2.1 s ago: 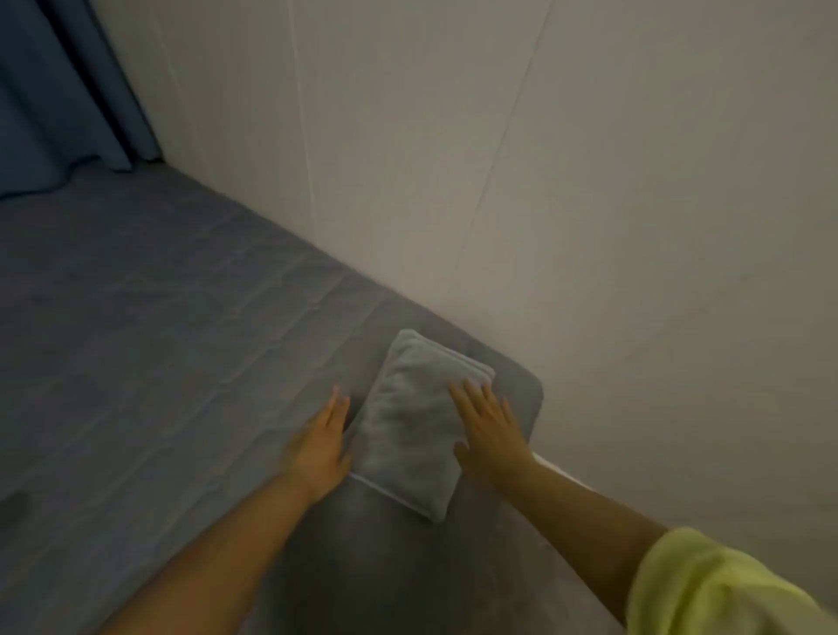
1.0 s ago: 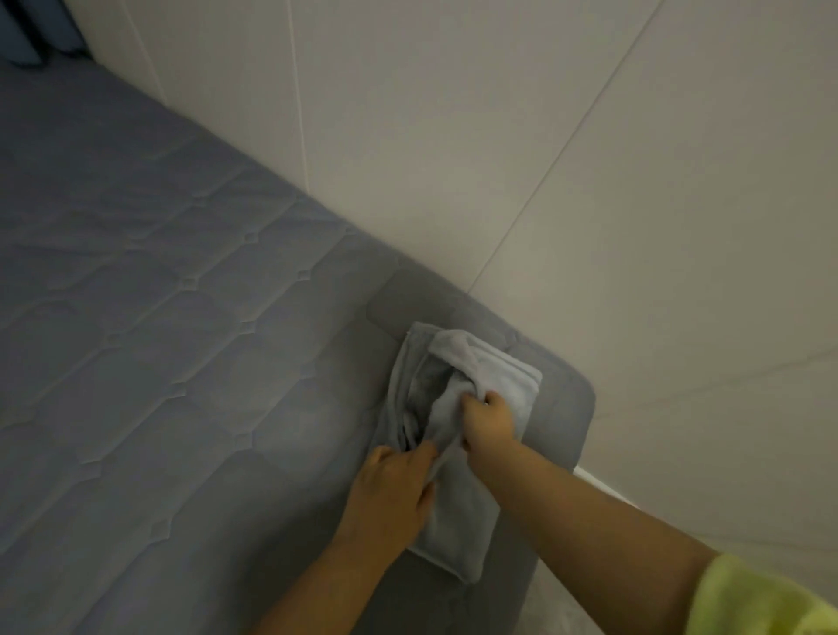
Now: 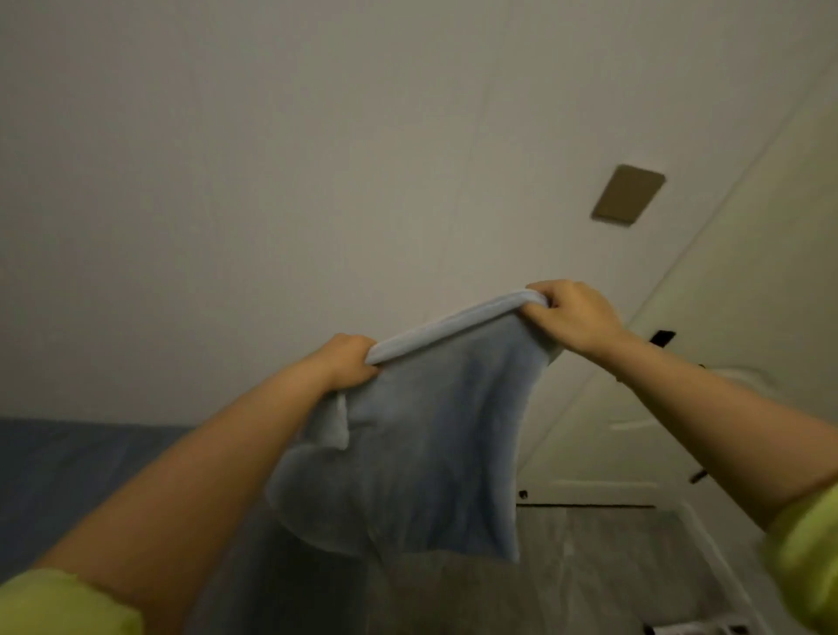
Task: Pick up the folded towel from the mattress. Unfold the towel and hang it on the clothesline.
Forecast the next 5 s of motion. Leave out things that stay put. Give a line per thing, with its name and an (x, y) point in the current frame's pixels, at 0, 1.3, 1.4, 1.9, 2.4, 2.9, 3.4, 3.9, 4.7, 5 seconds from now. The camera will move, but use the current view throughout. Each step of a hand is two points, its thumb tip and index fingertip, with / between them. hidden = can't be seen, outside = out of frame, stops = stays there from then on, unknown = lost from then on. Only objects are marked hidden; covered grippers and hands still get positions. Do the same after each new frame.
light blue towel: (426, 439) outside outside outside outside outside outside outside hidden outside

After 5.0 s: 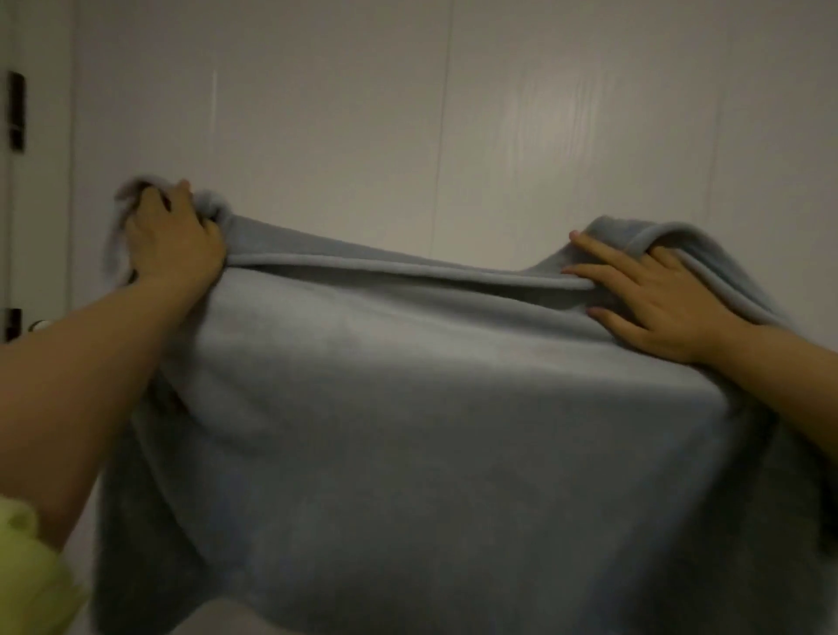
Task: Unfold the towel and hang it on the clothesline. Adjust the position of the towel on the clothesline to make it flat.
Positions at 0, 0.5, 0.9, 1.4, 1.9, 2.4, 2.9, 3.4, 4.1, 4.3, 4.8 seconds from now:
light blue towel: (445, 432) (431, 489) (504, 533) (566, 535) (646, 507) (687, 533) (650, 514) (657, 546) (432, 541) (368, 524) (323, 519)
left hand: (202, 220)/(175, 194) (366, 311)/(359, 331) (727, 398)/(688, 381) (785, 402)/(714, 396) (756, 387)/(710, 391) (830, 409)/(800, 409) (786, 363)/(760, 381) (757, 372)/(708, 371) (227, 404)/(200, 343) (120, 370)/(87, 349) (43, 286)/(41, 295)
right hand: (591, 308)/(572, 262) (580, 347)/(571, 352) (762, 344)/(809, 366) outside outside outside outside outside (334, 379)/(324, 345) (265, 352)/(262, 331) (261, 339)/(287, 346)

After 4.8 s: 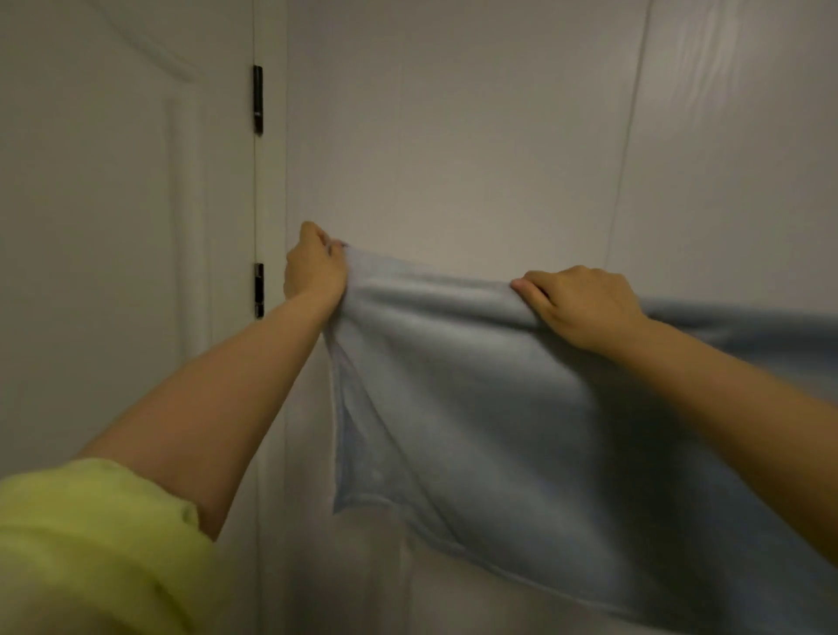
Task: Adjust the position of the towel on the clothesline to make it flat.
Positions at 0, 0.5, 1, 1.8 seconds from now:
light blue towel: (563, 432) (599, 434) (632, 438) (755, 454)
left hand: (331, 240)/(328, 247) (378, 238)/(369, 228) (612, 303)/(590, 291) (665, 278)/(626, 289)
right hand: (519, 280)/(521, 288) (522, 251)/(539, 283) outside/(812, 298) outside

